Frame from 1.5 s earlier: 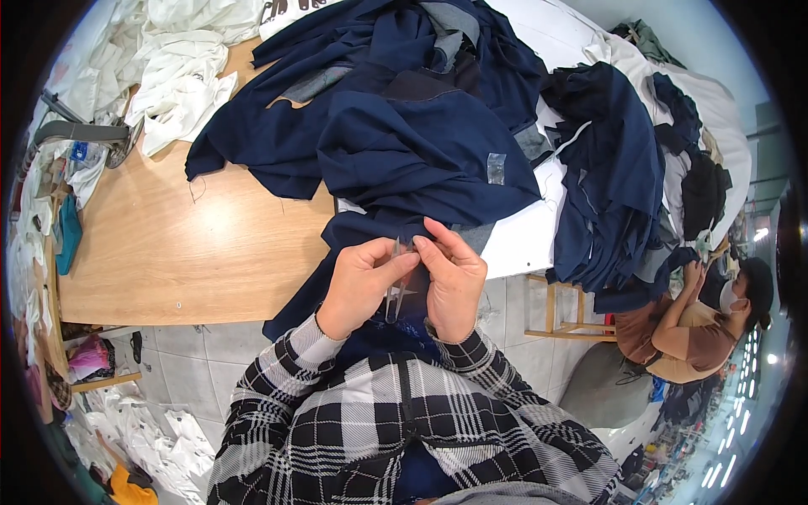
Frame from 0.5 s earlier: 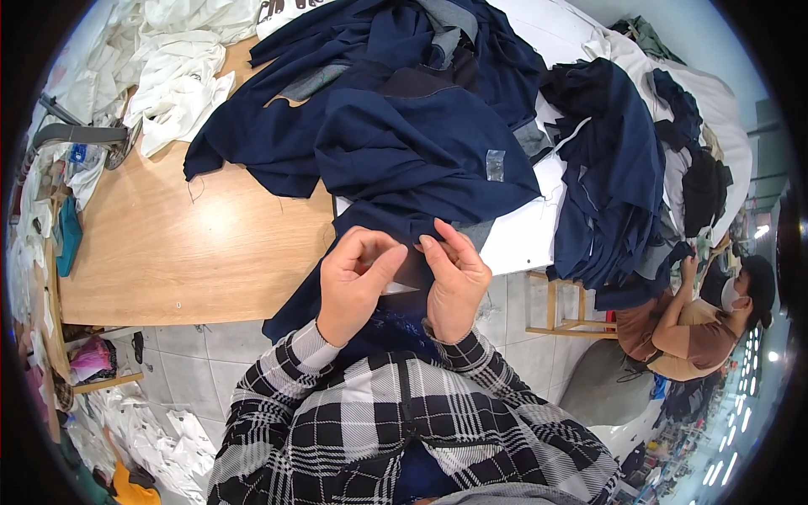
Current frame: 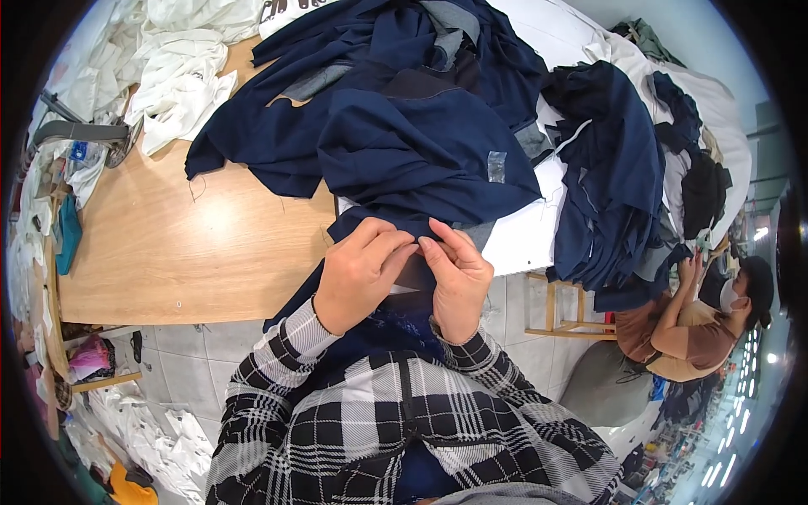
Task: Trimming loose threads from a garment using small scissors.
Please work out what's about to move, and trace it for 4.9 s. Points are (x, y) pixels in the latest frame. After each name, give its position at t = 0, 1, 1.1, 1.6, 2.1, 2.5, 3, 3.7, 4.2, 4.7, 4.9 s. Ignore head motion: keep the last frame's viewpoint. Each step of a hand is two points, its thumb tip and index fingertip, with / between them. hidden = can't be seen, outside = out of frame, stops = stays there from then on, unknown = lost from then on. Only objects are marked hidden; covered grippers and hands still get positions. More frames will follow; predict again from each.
small red-handled thread snips: (384, 284) (386, 284) (387, 282) (382, 279) (369, 246) (370, 245) (370, 243) hidden hidden hidden hidden
left hand: (406, 248)/(404, 238) (405, 257)/(408, 243) (404, 259)/(407, 247) (398, 253)/(402, 241) (404, 244)/(406, 233) (404, 245)/(406, 238) (403, 243)/(406, 238) (412, 254)/(413, 236) (394, 274)/(392, 269) (379, 241)/(378, 233) (398, 248)/(400, 236)

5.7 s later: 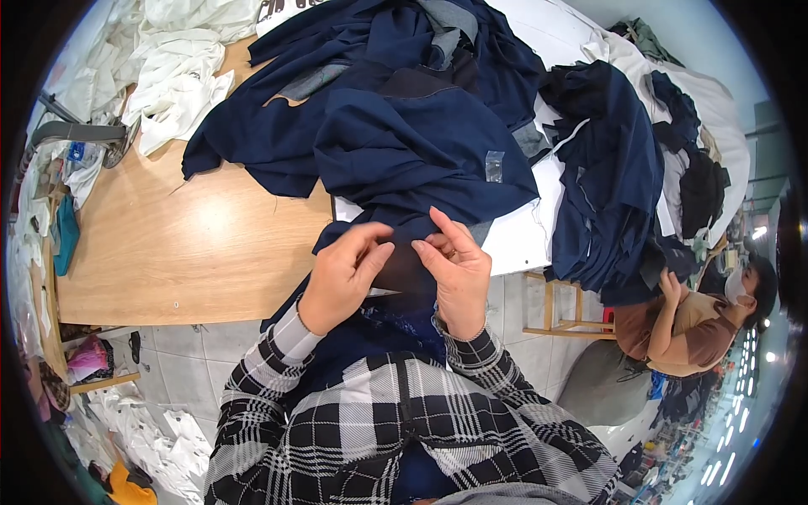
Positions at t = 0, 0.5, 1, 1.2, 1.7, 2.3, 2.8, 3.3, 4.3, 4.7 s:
small red-handled thread snips: hidden (389, 255) (386, 252) (379, 247) (393, 252) (374, 256) (374, 260) (404, 264) (372, 257) (379, 257)
left hand: (387, 255)/(386, 232) (399, 271)/(387, 239) (398, 266)/(384, 233) (394, 259)/(381, 221) (402, 248)/(405, 233) (398, 248)/(395, 247) (398, 251)/(397, 241) (398, 257)/(398, 245) (395, 251)/(394, 237) (402, 252)/(400, 239)

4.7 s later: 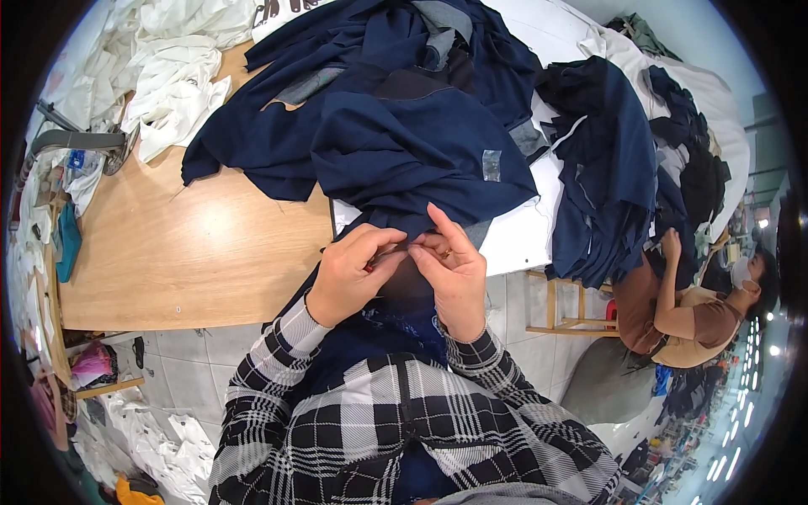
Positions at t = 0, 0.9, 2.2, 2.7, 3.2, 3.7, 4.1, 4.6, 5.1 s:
small red-handled thread snips: (376, 260) (352, 244) (350, 236) (357, 247) (365, 253) (363, 240) (345, 238) (379, 247) (360, 238)
left hand: (400, 254)/(397, 242) (386, 252)/(381, 249) (387, 247)/(383, 216) (396, 256)/(390, 238) (403, 257)/(399, 247) (390, 235)/(390, 242) (375, 238)/(366, 224) (398, 242)/(395, 237) (390, 232)/(390, 239)
right hand: (415, 252)/(428, 207) (407, 263)/(410, 212) (412, 254)/(411, 213) (420, 250)/(430, 201) (416, 259)/(431, 200) (416, 257)/(428, 199) (413, 255)/(430, 197) (405, 255)/(425, 192) (408, 253)/(417, 204)

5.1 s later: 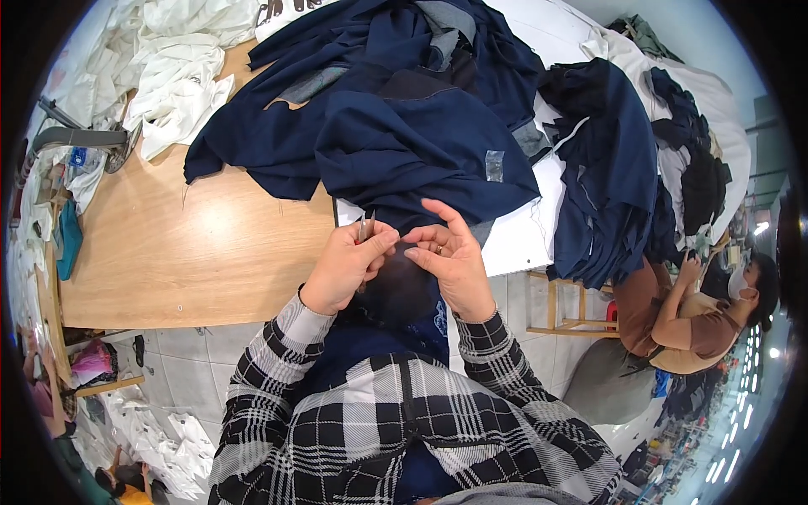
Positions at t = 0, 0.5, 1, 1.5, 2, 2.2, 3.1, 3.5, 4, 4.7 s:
small red-handled thread snips: (364, 237) (372, 246) (364, 230) (354, 235) (377, 256) (379, 256) (366, 232) (370, 233) (369, 238) (363, 241)
left hand: (394, 231)/(394, 238) (403, 254)/(400, 245) (395, 234)/(394, 241) (367, 246)/(361, 203) (382, 271)/(371, 246) (384, 273)/(373, 248) (383, 249)/(378, 220) (402, 250)/(399, 242) (401, 250)/(398, 244) (398, 256)/(397, 234)
right hand: (412, 252)/(421, 204) (415, 252)/(420, 224) (413, 261)/(408, 251) (421, 250)/(410, 226) (413, 263)/(400, 235) (412, 265)/(398, 234) (419, 256)/(414, 213) (423, 249)/(425, 218) stops

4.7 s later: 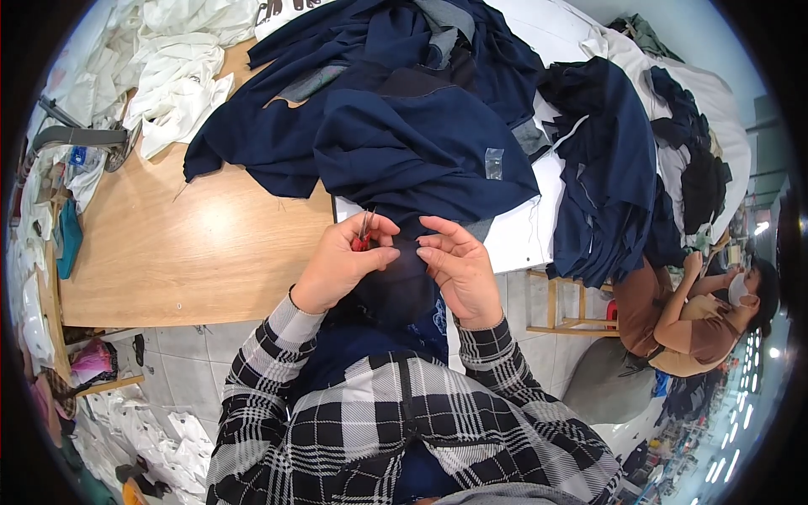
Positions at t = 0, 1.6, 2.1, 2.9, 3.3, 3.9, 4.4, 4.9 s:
small red-handled thread snips: (361, 239) (371, 228) (393, 253) (398, 246) (371, 234) (373, 225) (372, 244) (341, 245)
left hand: (396, 253)/(395, 231) (399, 231)/(398, 242) (406, 270)/(394, 241) (410, 261)/(395, 236) (404, 242)/(397, 225) (401, 227)/(398, 237) (401, 266)/(404, 228) (374, 268)/(382, 234)
right hand: (425, 251)/(424, 219) (413, 260)/(423, 201) (427, 238)/(453, 192) (423, 244)/(453, 195) (426, 246)/(442, 193) (420, 254)/(431, 198) (416, 258)/(423, 202) (413, 252)/(407, 245)

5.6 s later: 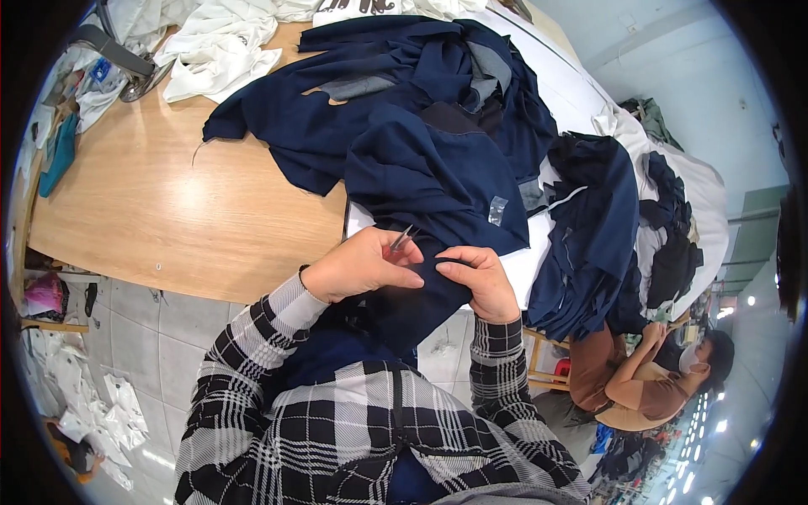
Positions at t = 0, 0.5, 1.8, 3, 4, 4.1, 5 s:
small red-handled thread snips: (394, 246) (402, 258) (388, 313) (410, 296) (382, 250) (380, 259) (415, 275)
left hand: (421, 283)/(423, 261) (421, 285)/(428, 279) (398, 303)/(414, 284) (429, 277)/(436, 263) (412, 259)/(413, 254) (408, 262)/(405, 239) (424, 289)/(410, 263)
right hand: (440, 267)/(431, 259) (442, 284)/(433, 275) (448, 274)/(456, 276) (435, 278)/(435, 269) stops

